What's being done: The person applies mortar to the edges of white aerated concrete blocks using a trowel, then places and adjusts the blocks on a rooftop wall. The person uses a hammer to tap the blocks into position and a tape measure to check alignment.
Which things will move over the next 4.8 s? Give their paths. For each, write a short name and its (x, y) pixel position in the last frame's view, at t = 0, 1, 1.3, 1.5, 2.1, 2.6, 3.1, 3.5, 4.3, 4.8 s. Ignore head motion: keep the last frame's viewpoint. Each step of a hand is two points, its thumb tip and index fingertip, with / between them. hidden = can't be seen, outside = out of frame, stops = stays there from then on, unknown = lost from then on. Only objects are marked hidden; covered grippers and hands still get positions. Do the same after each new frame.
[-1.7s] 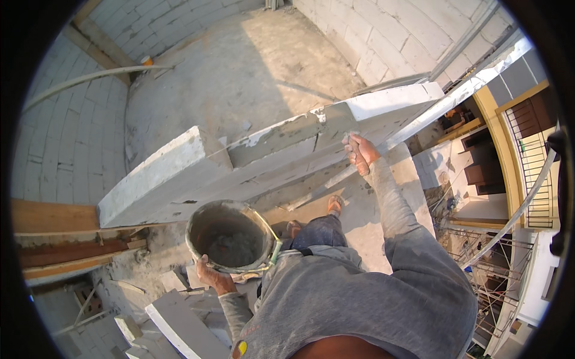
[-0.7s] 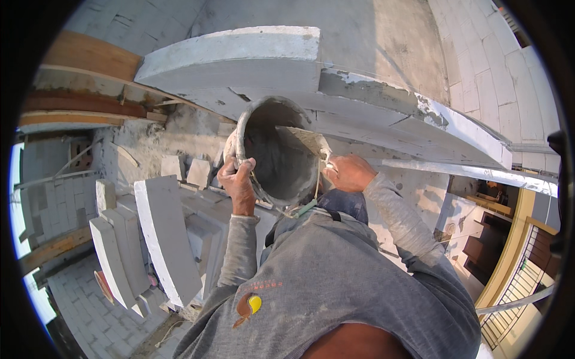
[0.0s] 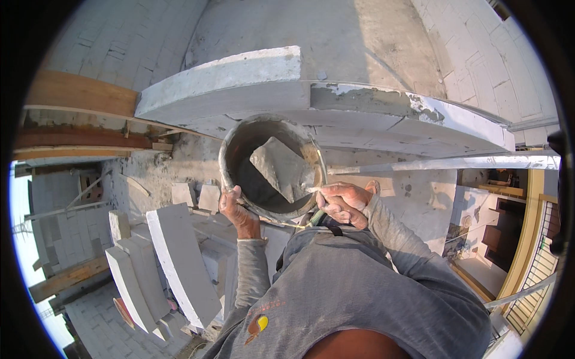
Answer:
round mortar bucket: (272, 167) (254, 202) (253, 201) (255, 199) (258, 193) (259, 192) (259, 188) (279, 177) (403, 199) (407, 184)
steel trowel: (281, 169) (321, 106) (299, 114) (320, 119) (316, 118) (308, 68) (303, 103) (318, 166) (392, 175) (405, 202)
left hand: (235, 188)/(237, 188) (224, 219)/(224, 210) (225, 220)/(227, 210) (226, 216)/(227, 206) (227, 208)/(227, 197) (227, 209)/(228, 198) (228, 205)/(229, 195) (248, 188)/(247, 185) (387, 207)/(368, 214) (374, 189)/(369, 179)
right hand: (325, 189)/(322, 203) (292, 146)/(300, 142) (276, 156)/(283, 154) (284, 156)/(294, 152) (300, 167)/(308, 158) (310, 113)/(313, 104) (279, 148)/(290, 142) (338, 204)/(343, 197) (395, 209)/(396, 206) (425, 222)/(422, 231)

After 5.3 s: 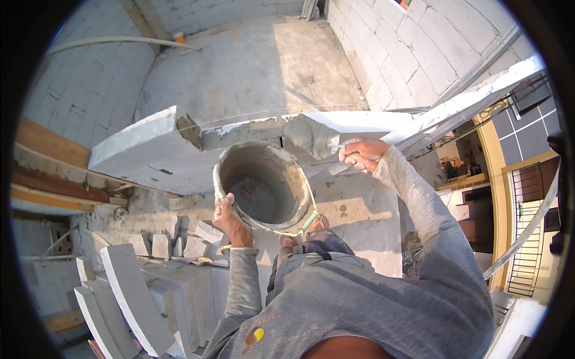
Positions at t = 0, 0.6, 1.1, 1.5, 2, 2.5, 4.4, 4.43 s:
round mortar bucket: (262, 187) (251, 206) (218, 214) (187, 213) (183, 213) (181, 210) (168, 233) (168, 233)
steel trowel: (312, 137) (342, 115) (344, 121) (283, 141) (343, 132) (271, 141) (238, 139) (243, 138)
left hand: (230, 196)/(228, 188) (223, 222)/(222, 215) (189, 229)/(190, 224) (160, 224)/(164, 220) (155, 224)/(158, 219) (153, 221)/(157, 216) (147, 249)/(149, 242) (147, 249)/(148, 243)
right hand: (342, 153)/(345, 160) (361, 135)/(361, 134) (346, 138)/(347, 145) (296, 150)/(292, 163) (342, 141)/(334, 147) (271, 155)/(266, 167) (253, 167)/(253, 155) (257, 164)/(258, 153)

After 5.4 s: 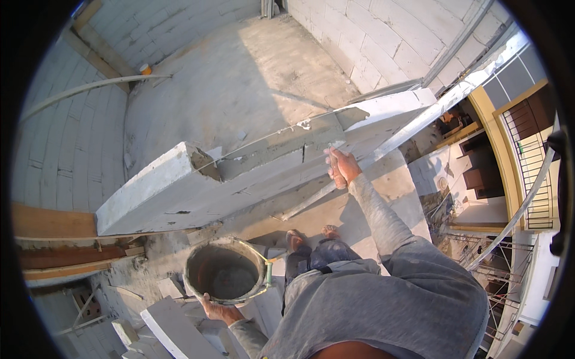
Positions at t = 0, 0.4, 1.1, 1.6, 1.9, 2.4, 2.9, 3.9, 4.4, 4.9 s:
round mortar bucket: (226, 272) (239, 270) (260, 273) (277, 277) (300, 278) (301, 272) (312, 276) (302, 325) (280, 311) (274, 321)
steel trowel: (328, 131) (339, 129) (408, 169) (336, 126) (332, 134) (364, 138) (387, 182) (264, 331) stops
white aerated concrete block: (178, 330) (178, 330) (178, 330) (178, 330) (178, 330) (178, 330) (178, 330) (178, 330) (178, 330) outside
left hand: (205, 293)/(204, 286) (223, 297)/(220, 288) (245, 299)/(241, 291) (276, 307)/(267, 299) (301, 306)/(292, 300) (304, 299)/(296, 294) (309, 304)/(311, 305) (314, 334)/(316, 331) (287, 302)/(288, 297) (280, 324)/(279, 322)
right hand: (332, 148)/(325, 153) (349, 146)/(338, 147) (430, 186)/(424, 193) (379, 113)/(380, 123) (375, 115)/(379, 126) (408, 135)/(405, 144) (414, 188)/(417, 192) (329, 247)/(322, 239) (320, 241)/(319, 233) (198, 345)/outside

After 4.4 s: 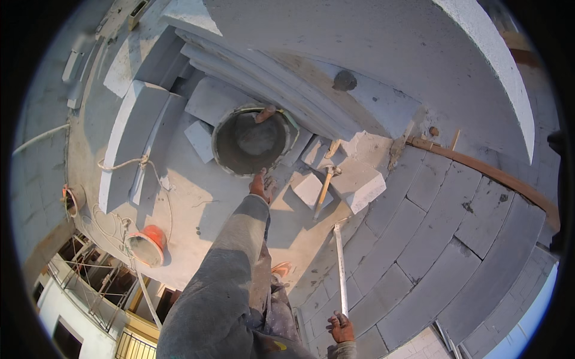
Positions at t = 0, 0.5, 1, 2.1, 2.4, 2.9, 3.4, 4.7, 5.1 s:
white aerated concrete block: (395, 54) (383, 64) (386, 88) (447, 330) (415, 350) (370, 322) (373, 311) (381, 302) (380, 305)
left hand: (262, 170)/(264, 170) (260, 181)/(257, 167) (331, 182)/(348, 181) outside/(417, 357) outside/(401, 354) (385, 355)/(377, 348) (393, 348)/(383, 336) (397, 337)/(394, 341) (398, 339)/(395, 341)
right hand: (331, 319)/(333, 314) (470, 141)/(521, 68) (465, 177)/(468, 54) outside outside outside outside outside outside

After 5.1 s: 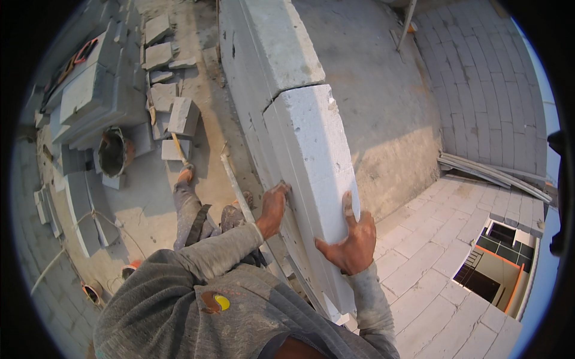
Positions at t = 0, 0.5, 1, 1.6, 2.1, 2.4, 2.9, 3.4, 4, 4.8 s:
white aerated concrete block: (317, 184) (311, 185) (305, 169) (310, 177) (316, 183) (317, 193) (311, 194) (297, 181) (305, 196) (303, 193)
left hand: (286, 186)/(290, 192) (283, 185)/(289, 190) (267, 112)/(287, 74) (268, 98)/(300, 90) (272, 97)/(331, 94) (272, 91)/(329, 88) (268, 86)/(326, 83) unknown
right hand: (322, 239)/(349, 191) (318, 238)/(346, 192) (314, 235)/(341, 191) (317, 237)/(337, 193) (317, 231)/(342, 190) (318, 238)/(354, 232) (333, 293)/(340, 283) (336, 291)/(342, 281) (335, 292)/(341, 282) (332, 291)/(336, 285)

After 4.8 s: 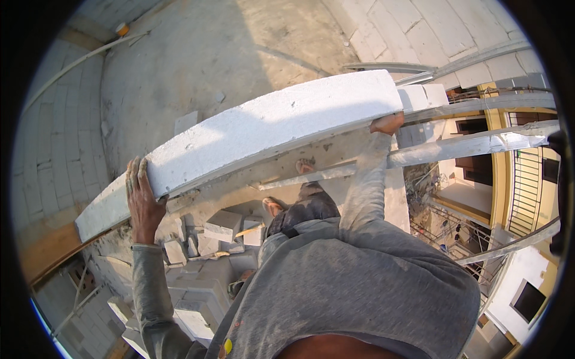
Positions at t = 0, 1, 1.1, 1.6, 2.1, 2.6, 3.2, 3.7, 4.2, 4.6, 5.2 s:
white aerated concrete block: (274, 128) (265, 127) (262, 126) (267, 125) (257, 101) (257, 101) (257, 101) (257, 101) (268, 117) (264, 128) (265, 132)
wooden-handled claw hammer: (247, 232) (247, 232) (247, 232) (247, 232) (247, 232) (249, 231) (250, 280) (319, 261) (422, 195) (422, 125) (410, 122)
left hand: (165, 193)/(144, 159) (217, 167)/(217, 139) (216, 166)/(217, 138) (215, 188)/(207, 175) (282, 271)/(282, 275) (320, 288)/(320, 291) (276, 288)/(278, 284) (294, 274)/(286, 259) (335, 140)/(348, 99) (323, 134)/(335, 104) (321, 139)/(334, 110)
right hand: (393, 104)/(388, 96) (299, 76)/(287, 103) (293, 86)/(284, 110) (298, 205)/(303, 195) (303, 222)/(301, 207) (273, 235)/(265, 222) (278, 270)/(285, 271) (325, 265)/(329, 258) (408, 204)/(406, 200) (415, 140)/(404, 142) (404, 137)/(392, 146)

